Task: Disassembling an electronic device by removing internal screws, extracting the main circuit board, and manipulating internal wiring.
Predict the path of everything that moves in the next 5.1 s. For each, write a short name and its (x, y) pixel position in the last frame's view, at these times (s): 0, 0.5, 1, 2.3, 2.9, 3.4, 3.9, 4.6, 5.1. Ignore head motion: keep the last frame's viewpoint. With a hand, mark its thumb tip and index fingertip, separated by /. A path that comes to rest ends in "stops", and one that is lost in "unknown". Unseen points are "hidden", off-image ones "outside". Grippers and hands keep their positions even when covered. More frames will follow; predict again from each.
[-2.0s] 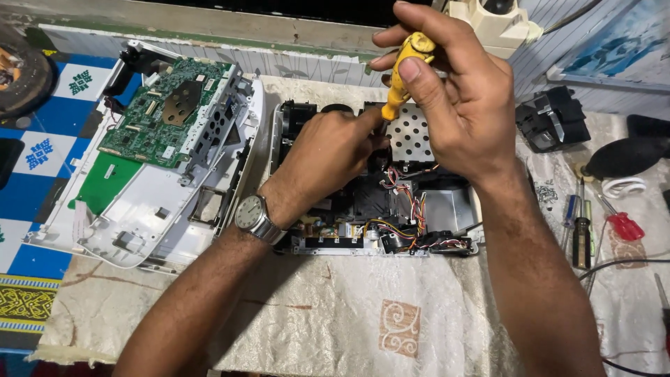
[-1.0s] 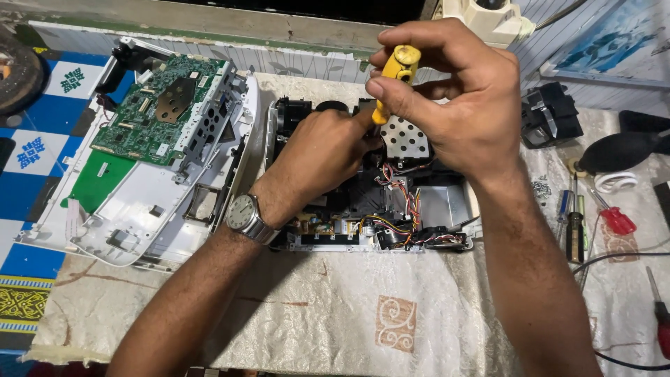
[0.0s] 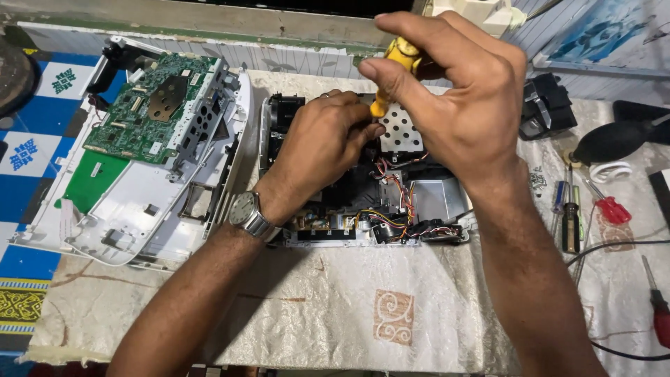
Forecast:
left hand: (379, 129)/(373, 117) (384, 125)/(368, 119) (382, 121)/(366, 115) (381, 127)/(365, 118) (376, 125)/(383, 106) (378, 125)/(372, 116) (386, 127)/(380, 120) (389, 128)/(366, 110) (384, 134)/(383, 124)
right hand: (360, 62)/(380, 21) (387, 55)/(372, 11) (383, 47)/(377, 8) (386, 51)/(375, 6) (376, 48)/(384, 5) (395, 48)/outside (358, 77)/outside (386, 60)/(374, 12) (405, 72)/(374, 39)

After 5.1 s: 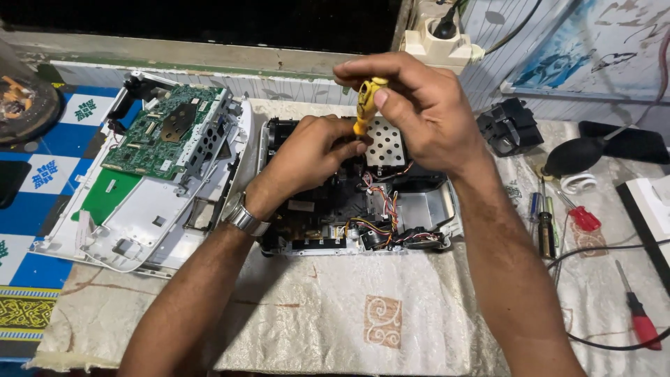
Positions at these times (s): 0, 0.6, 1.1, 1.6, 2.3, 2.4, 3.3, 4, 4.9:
yellow-handled screwdriver: (365, 109) (363, 103) (381, 102) (383, 98) (370, 107) (374, 106) (366, 111) (520, 103) (459, 179)
left hand: (368, 150)/(367, 142) (377, 149)/(355, 136) (385, 150)/(360, 138) (380, 151)/(366, 133) (372, 152)/(361, 140) (374, 153)/(363, 138) (368, 153)/(359, 140) (371, 127)/(369, 125) (341, 105)/(332, 118)
right hand: (374, 96)/(349, 71) (358, 104)/(351, 54) (385, 100)/(377, 42) (383, 97)/(377, 42) (369, 110)/(359, 58) (372, 109)/(365, 54) (364, 112)/(353, 63) outside (446, 149)/(453, 137)

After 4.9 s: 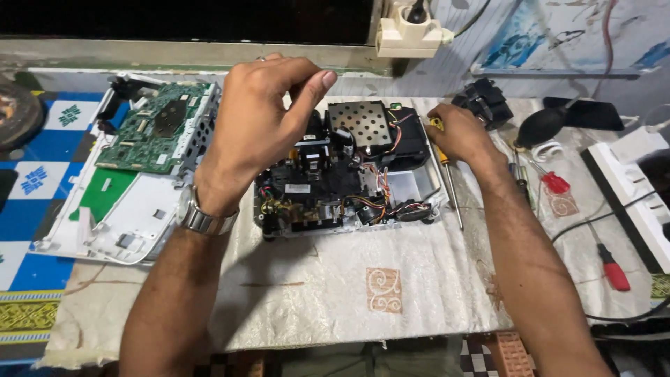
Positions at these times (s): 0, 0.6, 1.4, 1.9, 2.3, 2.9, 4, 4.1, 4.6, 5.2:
yellow-handled screwdriver: (441, 155) (436, 142) stops
bundle of multicolored wires: (381, 183) (381, 183) (376, 184) (381, 180) (375, 181) (381, 178) (383, 186) (382, 185) (389, 180) (402, 183)
left hand: (332, 75)/(323, 92) (290, 141)/(293, 147) (354, 193)/(356, 177) (376, 181)/(373, 180) (363, 168)/(366, 171) (377, 182)/(380, 159) (383, 178)/(390, 167) (381, 178)/(386, 165) (377, 180)/(381, 170) (395, 191)/(405, 184)
right hand: (426, 128)/(431, 117) (374, 182)/(366, 167) (386, 197)/(376, 169) (386, 204)/(381, 170) (385, 200)/(381, 185) (389, 187)/(385, 177) (378, 219)/(372, 179) (377, 213)/(374, 177) (394, 182)/(392, 175) (397, 164)/(388, 162)

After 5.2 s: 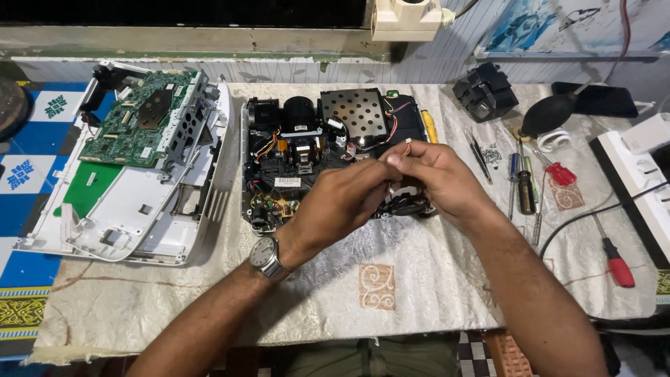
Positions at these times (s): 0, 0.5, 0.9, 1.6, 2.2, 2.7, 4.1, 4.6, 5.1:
bundle of multicolored wires: (396, 178) (391, 180) (383, 175) (377, 176) (370, 175) (380, 175) (368, 182) (374, 185) (375, 181)
left hand: (387, 187)/(397, 180) (361, 163)/(375, 143) (373, 181)/(377, 160) (378, 177)/(379, 167) (378, 174)/(364, 164) (384, 179)/(380, 170) (366, 157)/(368, 160) (366, 162)/(363, 169) (377, 180)/(376, 187)
right hand: (390, 158)/(381, 156) (400, 151)/(382, 158) (391, 203)/(379, 148) (387, 189)/(388, 144) (374, 186)/(373, 174) (378, 178)/(379, 165) (376, 202)/(373, 187) (392, 185)/(390, 179) (389, 177)/(385, 167)

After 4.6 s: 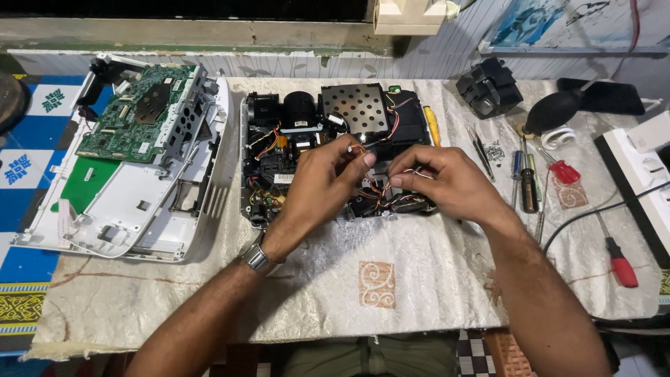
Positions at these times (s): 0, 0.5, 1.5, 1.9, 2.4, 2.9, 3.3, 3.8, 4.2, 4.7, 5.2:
left hand: (368, 160)/(364, 166) (379, 178)/(378, 185) (366, 203)/(364, 193) (362, 195)/(365, 194) (356, 196)/(365, 197) (367, 198)/(373, 191) (360, 195)/(371, 190) (367, 197)/(369, 188) (368, 196)/(369, 191) (366, 203)/(369, 193) (369, 194)/(365, 190)
right hand: (394, 183)/(391, 177) (390, 174)/(386, 165) (395, 184)/(383, 163) (394, 186)/(378, 163) (388, 183)/(380, 176) (388, 184)/(382, 181) (385, 184)/(384, 180) (383, 178)/(384, 177) (387, 185)/(388, 182) (390, 186)/(386, 167) (392, 182)/(395, 162)

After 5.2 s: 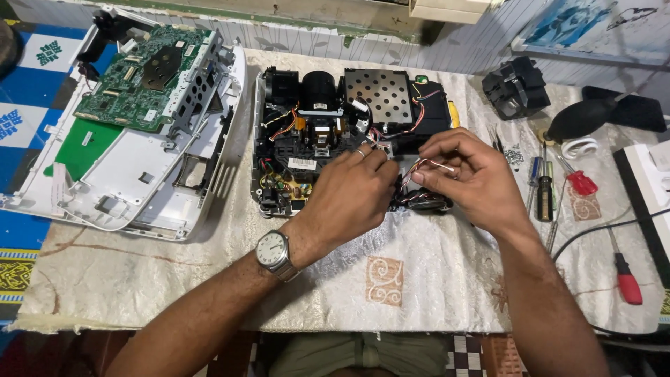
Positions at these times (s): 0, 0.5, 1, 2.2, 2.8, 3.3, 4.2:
bundle of multicolored wires: (411, 176) (405, 182) (408, 184) (408, 184) (403, 184) stops
left hand: (389, 188)/(386, 184) (392, 198)/(393, 185) (386, 196)/(389, 191) (385, 191)/(390, 184) (377, 192)/(388, 191) (373, 190)/(386, 193) (377, 186)/(385, 181)
right hand: (417, 178)/(423, 156) (403, 193)/(410, 186) (425, 163)/(419, 166) (409, 182)/(406, 178) (413, 185)/(411, 184) (411, 183)/(410, 183) (423, 173)/(416, 143)

